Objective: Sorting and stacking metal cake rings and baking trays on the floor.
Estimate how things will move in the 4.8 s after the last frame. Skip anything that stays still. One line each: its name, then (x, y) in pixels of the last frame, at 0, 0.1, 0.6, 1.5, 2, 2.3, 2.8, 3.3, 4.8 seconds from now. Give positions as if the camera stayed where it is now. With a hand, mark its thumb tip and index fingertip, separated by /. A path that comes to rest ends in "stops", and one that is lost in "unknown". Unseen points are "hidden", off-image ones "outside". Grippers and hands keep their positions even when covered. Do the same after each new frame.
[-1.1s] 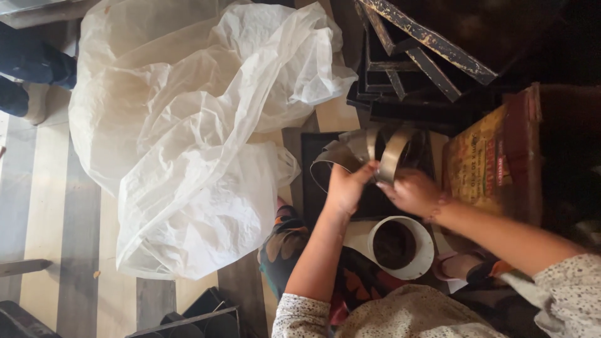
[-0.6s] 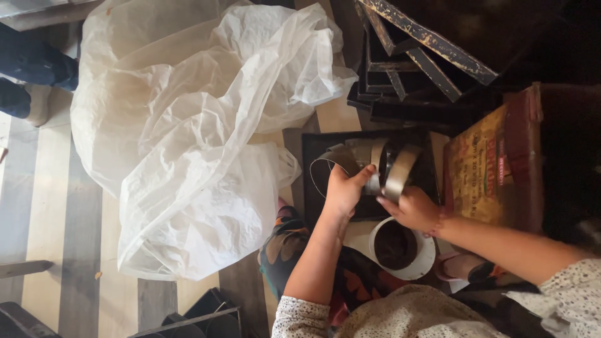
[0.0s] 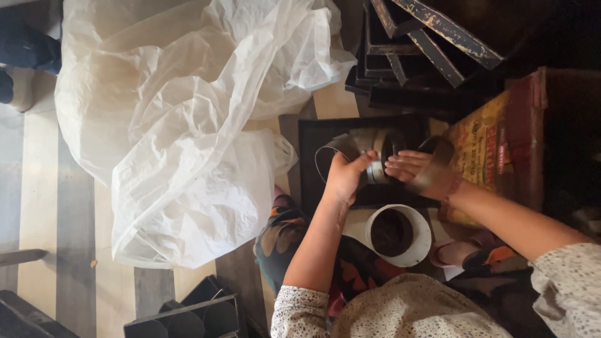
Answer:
bunch of metal cake rings: (351, 154) (352, 149) (353, 151) (354, 160) (354, 164) (357, 164) (362, 170) (362, 165) (369, 169)
bunch of metal cake rings: (432, 164) (419, 156) (410, 160) (410, 173) (416, 177) (411, 184) (416, 181) (417, 170) (423, 184)
left hand: (374, 157)/(372, 146) (377, 158)/(372, 145) (373, 153)/(371, 146) (368, 154)/(368, 149) (371, 159)/(372, 153) (376, 159)/(370, 151) (383, 164)/(383, 160) stops
right hand: (396, 187)/(386, 175) (389, 185)/(384, 176) (381, 186)/(380, 174) (375, 195)/(374, 180) (388, 195)/(380, 191) (379, 203)/(373, 189) (394, 201)/(388, 184) (388, 200)/(383, 181) (390, 202)/(390, 191)

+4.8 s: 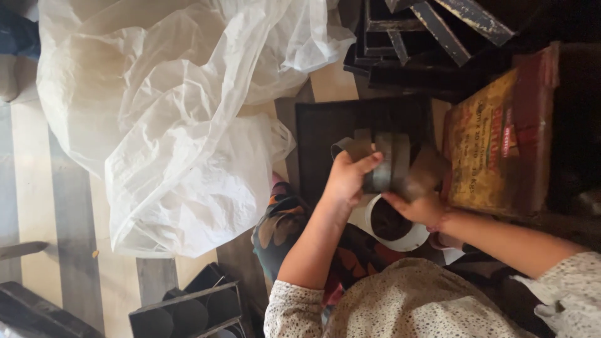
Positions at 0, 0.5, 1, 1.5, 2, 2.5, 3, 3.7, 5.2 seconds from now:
bunch of metal cake rings: (366, 158) (353, 161) (340, 156) (352, 158) (360, 163) (360, 162) (358, 147) (360, 156) (345, 157)
bunch of metal cake rings: (423, 171) (411, 169) (393, 161) hidden hidden hidden hidden hidden hidden
left hand: (378, 154)/(379, 150) (361, 146)/(364, 146) (356, 159)/(356, 158) (359, 162)/(358, 161) (356, 150)/(370, 153) (355, 154)/(369, 161) (355, 153)/(364, 165) (349, 153)/(354, 159) (327, 140)/(336, 153)
right hand: (389, 190)/(389, 179) (382, 196)/(380, 181) (384, 181)/(397, 180) (362, 182)/(365, 178) (365, 192)/(368, 188) (372, 194)/(371, 188) (365, 184)/(365, 173) (375, 178)/(372, 174) (363, 186)/(354, 176)

